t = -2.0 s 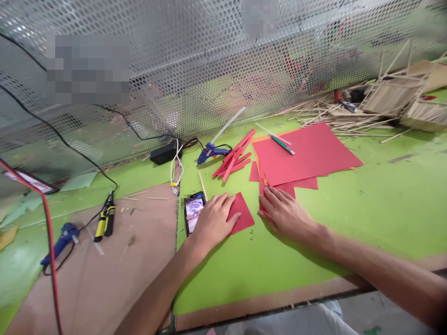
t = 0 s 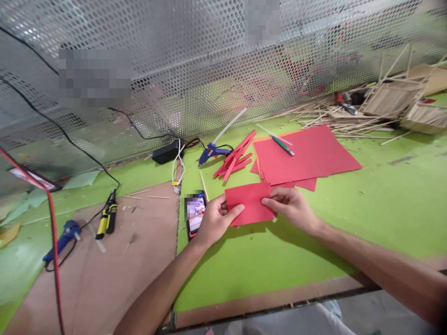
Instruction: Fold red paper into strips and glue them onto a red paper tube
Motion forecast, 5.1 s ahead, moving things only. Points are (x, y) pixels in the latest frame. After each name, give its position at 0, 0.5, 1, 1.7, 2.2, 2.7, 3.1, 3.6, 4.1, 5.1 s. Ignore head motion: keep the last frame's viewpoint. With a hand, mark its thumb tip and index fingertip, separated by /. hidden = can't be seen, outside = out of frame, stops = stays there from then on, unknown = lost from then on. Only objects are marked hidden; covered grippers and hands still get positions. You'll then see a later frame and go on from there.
small red paper square with fold creases: (249, 204) (257, 231) (254, 221) (258, 229) (261, 231) (261, 233) (261, 233) (262, 233) (262, 233) (261, 224)
left hand: (245, 208)/(242, 195) (263, 235)/(260, 211) (261, 219)/(249, 202) (253, 210)/(251, 204) (254, 212)/(252, 207) (254, 213)/(251, 208) (255, 216)/(251, 209) (255, 216)/(251, 209) (255, 215)/(251, 208) (256, 214)/(246, 195)
right hand: (261, 203)/(264, 205) (262, 213)/(255, 214) (255, 212)/(263, 219) (255, 213)/(264, 221) (256, 212)/(259, 218) (256, 216)/(257, 215) (255, 215)/(257, 216) (255, 215)/(258, 218) (255, 216)/(258, 217) (259, 203)/(266, 210)

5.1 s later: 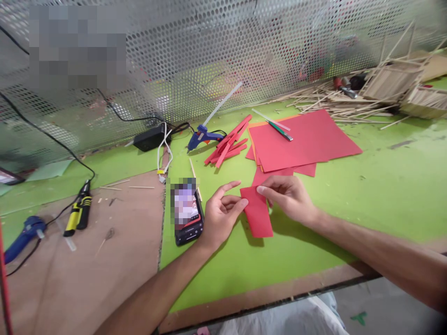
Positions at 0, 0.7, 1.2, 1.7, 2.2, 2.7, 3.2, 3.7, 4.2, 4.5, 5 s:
small red paper square with fold creases: (257, 212) (260, 199) (263, 188) (255, 193) (254, 205) (253, 219) (249, 218) (246, 211) (245, 199) (245, 194) (249, 209)
left hand: (252, 201)/(240, 183) (255, 205)/(245, 184) (252, 204)/(249, 189) (242, 205)/(243, 188) (245, 201)/(237, 183) (248, 208)/(242, 188) (245, 212)/(247, 190) (246, 204)/(254, 182) (234, 192)/(239, 171) (222, 185)/(229, 168) (249, 202)/(262, 192)
right hand: (255, 189)/(262, 197) (263, 176)/(269, 187) (269, 167)/(273, 177) (264, 174)/(272, 184) (258, 185)/(266, 193) (254, 203)/(256, 205) (252, 210)/(253, 214) (253, 205)/(257, 210) (257, 193)/(260, 198) (260, 189)/(265, 195) (256, 204)/(259, 209)

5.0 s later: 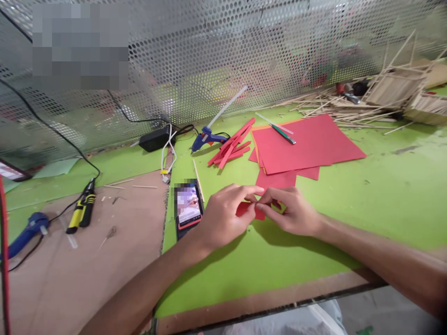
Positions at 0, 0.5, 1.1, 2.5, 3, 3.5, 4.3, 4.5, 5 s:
small red paper square with fold creases: (251, 210) (249, 201) (247, 198) hidden (255, 200) (257, 198) (255, 196) (253, 202) (254, 187)
left hand: (252, 203)/(265, 193) (233, 192)/(241, 178) (239, 195)/(246, 177) (254, 211)/(272, 200) (253, 212)/(271, 200) (249, 206)/(265, 198) (216, 178)/(220, 164) (244, 196)/(248, 176) (242, 188)/(244, 177)
right hand: (259, 205)/(262, 211) (261, 198)/(265, 204) (263, 192)/(263, 196) (262, 208)/(256, 207) (265, 196)/(260, 198) (267, 189)/(266, 192) (264, 187)/(263, 195) (259, 192)/(259, 198) (261, 191)/(261, 193)

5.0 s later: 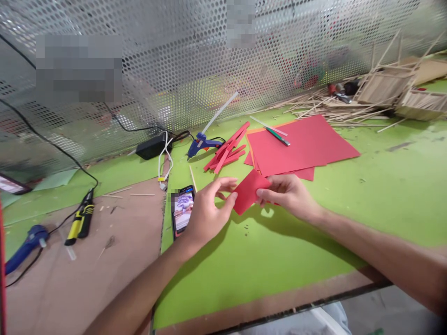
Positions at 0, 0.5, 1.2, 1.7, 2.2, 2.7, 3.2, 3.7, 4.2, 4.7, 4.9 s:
small red paper square with fold creases: (249, 191) (248, 200) (255, 203) (258, 207) (248, 208) (242, 223) (243, 225) (241, 226) (242, 226) (239, 227) (238, 227)
left hand: (237, 192)/(239, 181) (250, 207)/(248, 184) (239, 203)/(240, 176) (251, 220)/(261, 210) (252, 226)/(255, 212) (242, 242)/(250, 231) (248, 245)/(245, 220) (244, 238)/(244, 221) (245, 237)/(245, 219) (239, 232)/(242, 221) (238, 231)/(242, 220)
right hand: (255, 195)/(257, 197) (251, 199)/(258, 202) (255, 188)/(264, 185) (262, 194)/(257, 182) (257, 202)/(248, 201) (251, 220)/(237, 213) (247, 223)/(242, 216) (250, 224)/(240, 217) (249, 224)/(240, 217) (253, 245)/(248, 239) (258, 247)/(249, 241)

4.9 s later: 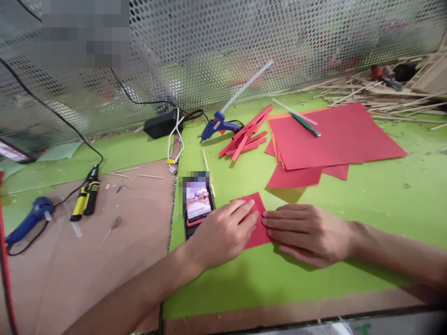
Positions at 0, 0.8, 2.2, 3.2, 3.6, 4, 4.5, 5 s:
left hand: (255, 226)/(259, 214) (251, 227)/(258, 213) (261, 227)/(260, 212) (269, 234)/(258, 213) (268, 233)/(259, 213) (266, 233)/(258, 214) (268, 238)/(258, 214) (269, 238)/(259, 215)
right hand: (280, 247)/(268, 239) (281, 245)/(265, 235) (272, 238)/(260, 218) (272, 233)/(262, 219) (268, 222)/(258, 203) (279, 251)/(273, 243) (283, 259)/(273, 249) (268, 222)/(256, 203)

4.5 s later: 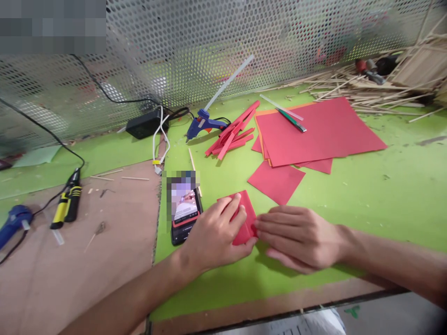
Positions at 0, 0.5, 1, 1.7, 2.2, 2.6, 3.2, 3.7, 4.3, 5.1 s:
left hand: (254, 235)/(246, 212) (256, 235)/(246, 212) (236, 229)/(230, 196) (232, 229)/(231, 193) (223, 210)/(237, 199) (230, 223)/(237, 221) (237, 221)/(252, 201) (241, 223)/(247, 214) (242, 228)/(248, 213) (241, 231)/(249, 215)
right hand: (267, 255)/(258, 246) (254, 219)/(243, 201) (254, 225)/(243, 209) (256, 237)/(251, 225) (258, 238)/(257, 228) (258, 238)/(254, 227) (258, 236)/(255, 227) (258, 238)/(252, 227) (258, 226)/(246, 214) (257, 225)/(244, 213)

